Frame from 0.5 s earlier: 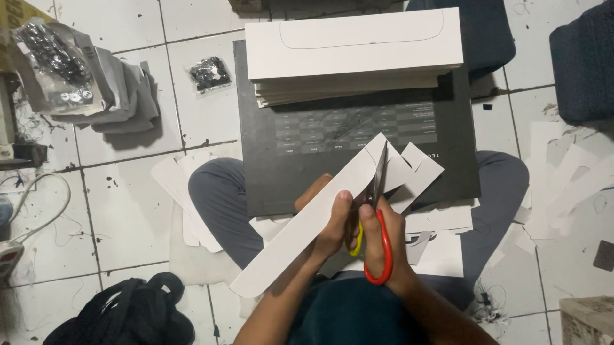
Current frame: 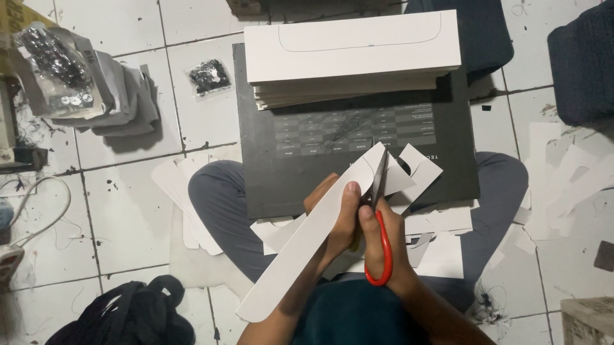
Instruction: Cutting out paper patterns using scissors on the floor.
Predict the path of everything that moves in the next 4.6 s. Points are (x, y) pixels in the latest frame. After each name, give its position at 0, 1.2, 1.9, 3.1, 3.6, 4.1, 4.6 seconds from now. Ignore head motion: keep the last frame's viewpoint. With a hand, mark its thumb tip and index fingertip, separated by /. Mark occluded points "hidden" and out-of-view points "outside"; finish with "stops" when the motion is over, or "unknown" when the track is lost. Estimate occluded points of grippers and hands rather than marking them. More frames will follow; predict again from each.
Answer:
white rounded paper pattern strip: (309, 235) (299, 241) (287, 228) (269, 217) (264, 213) (263, 211) (261, 204)
white paper offcut: (396, 177) (394, 180) (390, 188) (381, 194) (378, 194) (376, 195) (349, 204)
left hand: (355, 188)/(355, 208) (352, 187)/(351, 207) (347, 186)/(342, 204) (339, 185)/(336, 203) (336, 183)/(329, 203) stops

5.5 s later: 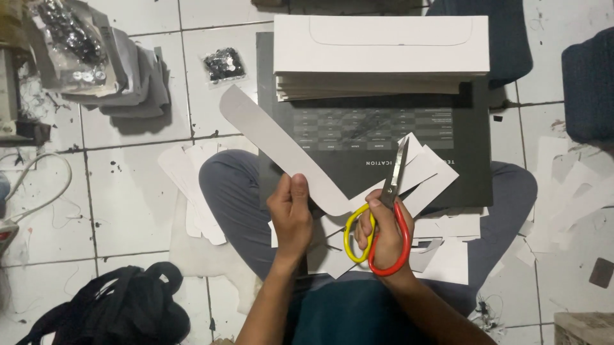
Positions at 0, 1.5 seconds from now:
left hand: (297, 178)/(311, 195) (369, 102)/(366, 63)

